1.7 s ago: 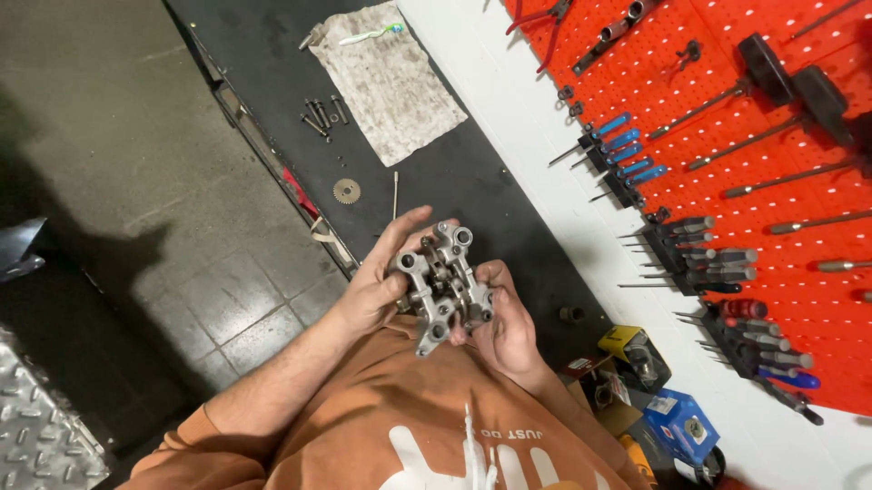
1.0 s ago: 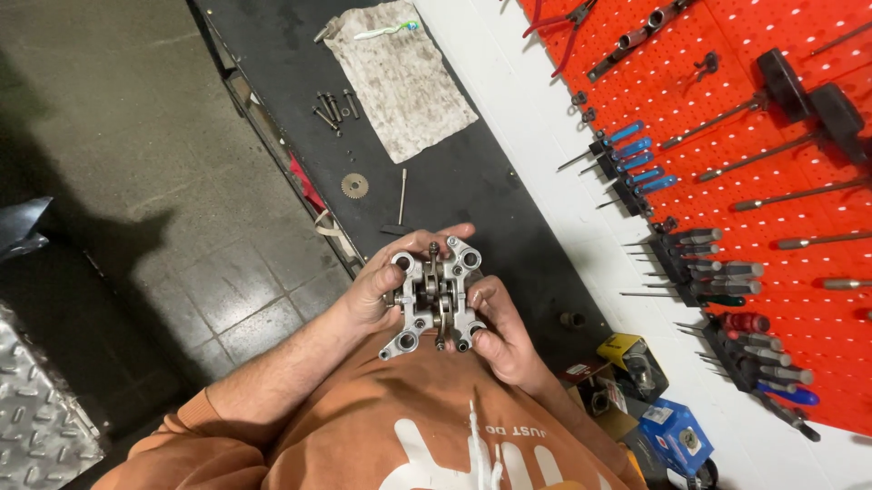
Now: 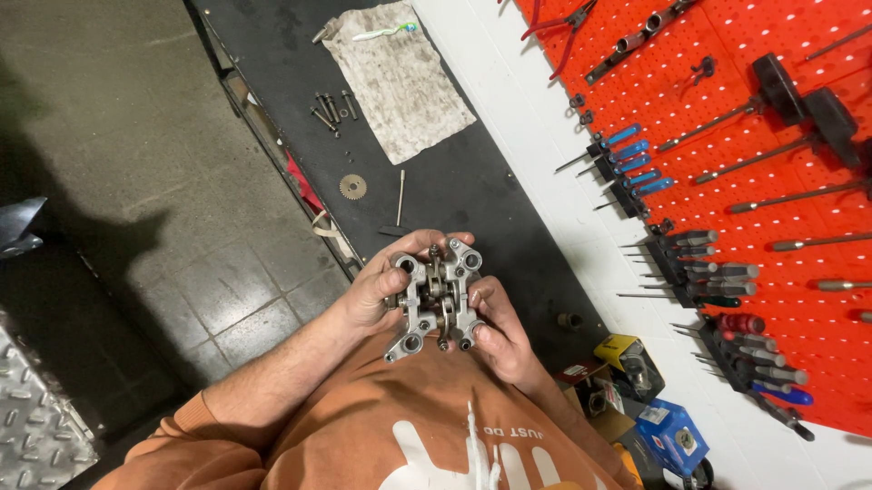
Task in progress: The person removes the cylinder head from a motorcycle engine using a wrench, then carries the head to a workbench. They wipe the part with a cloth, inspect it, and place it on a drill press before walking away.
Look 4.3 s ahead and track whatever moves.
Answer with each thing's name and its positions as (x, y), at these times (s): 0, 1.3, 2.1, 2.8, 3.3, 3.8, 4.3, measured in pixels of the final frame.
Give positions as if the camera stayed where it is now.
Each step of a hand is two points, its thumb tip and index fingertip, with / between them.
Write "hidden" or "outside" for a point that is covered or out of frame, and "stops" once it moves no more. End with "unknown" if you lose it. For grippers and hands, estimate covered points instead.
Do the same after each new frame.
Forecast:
metal cylinder head rocker assembly: (435, 299) (435, 301) (464, 251) (490, 352) (441, 472) (441, 466) (461, 427)
left hand: (397, 275)/(446, 245) (395, 286)/(445, 245) (447, 251)/(455, 217) (476, 337)/(496, 333) (418, 470)/(446, 450) (424, 467)/(441, 437) (453, 430)/(469, 407)
right hand: (480, 327)/(468, 306) (478, 328)/(470, 302) (468, 335)/(467, 290) (515, 382)/(523, 367) outside outside outside

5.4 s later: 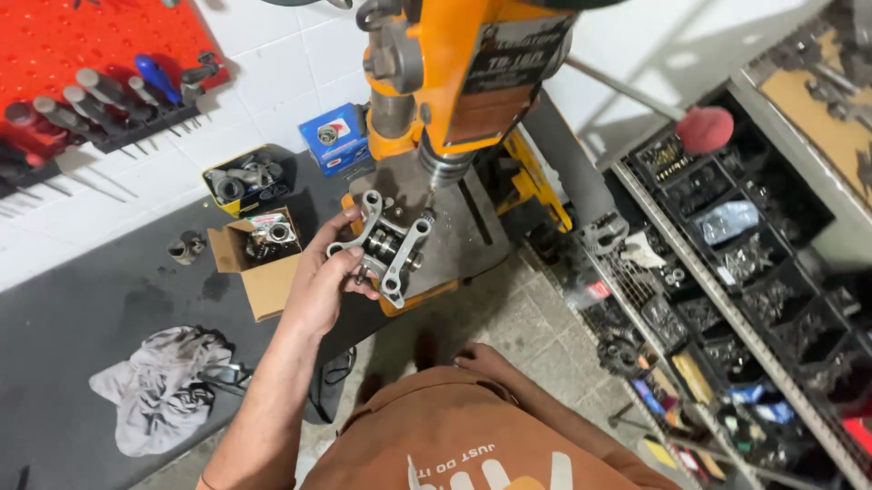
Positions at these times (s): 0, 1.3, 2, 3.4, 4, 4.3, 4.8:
metal cylinder head rocker assembly: (383, 245) (412, 247) (406, 244) (401, 246) (410, 249) stops
left hand: (353, 253)/(357, 215) (406, 241)/(391, 218) (399, 232)/(386, 219) (395, 238)/(381, 223) (391, 250)/(371, 190) (238, 198)/(250, 176) (330, 466)/(316, 462)
right hand: (456, 361)/(457, 356) (475, 318)/(474, 317) (476, 320)/(474, 320) (478, 324)/(477, 325) (495, 319)/(493, 318) (500, 317)/(506, 331) (436, 324)/(433, 322)

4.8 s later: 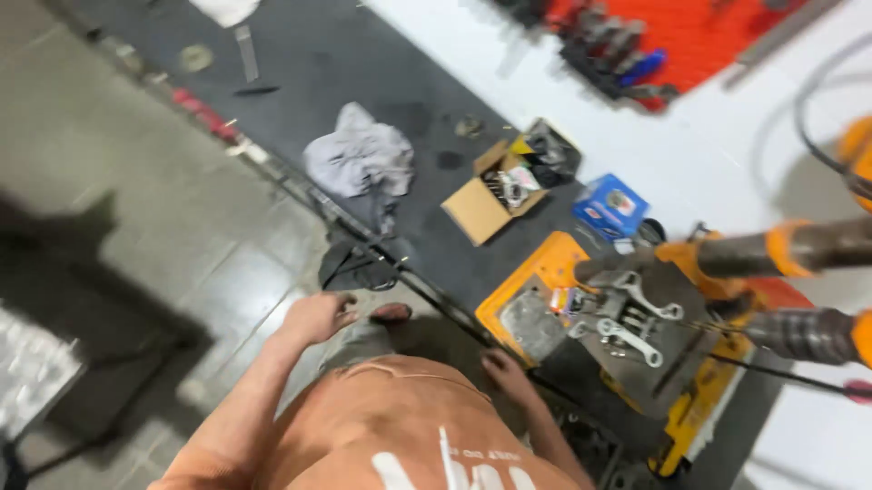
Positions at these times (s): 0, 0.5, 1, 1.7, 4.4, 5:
crumpled grey cloth: (360, 157) (344, 154) (348, 27) outside hidden hidden
left hand: (357, 319)/(351, 304) (185, 394)/(182, 383) (26, 208)/(17, 181) outside outside outside
right hand: (485, 363)/(482, 359) (341, 165)/(361, 130) (332, 12)/outside outside outside outside

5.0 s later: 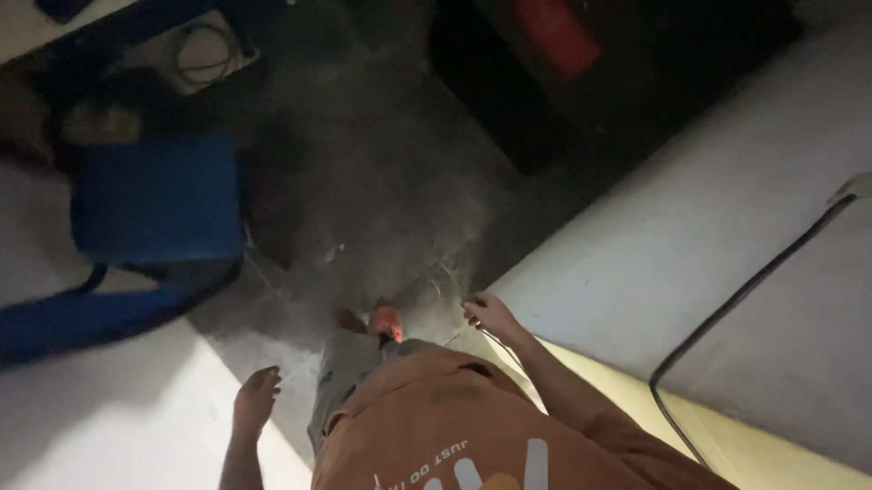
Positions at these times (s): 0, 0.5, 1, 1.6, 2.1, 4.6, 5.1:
blue chair with black frame: (136, 245) (136, 245) (136, 245) (133, 265) (252, 188) (150, 186) (207, 197)
left hand: (276, 373)/(279, 370) (302, 260)/(300, 261) (237, 233)/(238, 232) outside/(45, 359) (290, 251)/(299, 248) (171, 214)/(179, 212) unknown
right hand: (468, 306)/(470, 302) (499, 343)/(497, 349) (466, 242)/(467, 251) (435, 167)/(441, 171) (337, 150)/(340, 153) (155, 291)/(176, 278) (369, 391)/(372, 380)

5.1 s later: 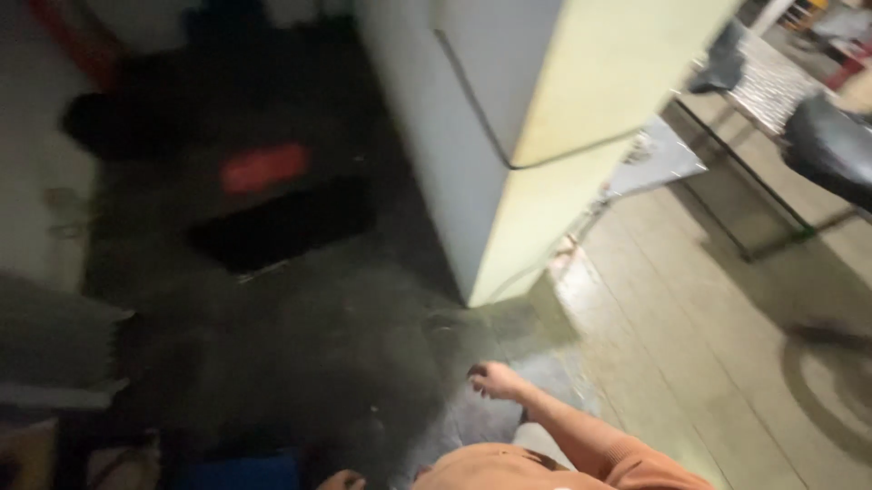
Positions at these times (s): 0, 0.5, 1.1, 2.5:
right hand: (475, 387)/(468, 384) (656, 409)/(652, 413) (781, 476)/(772, 478) outside

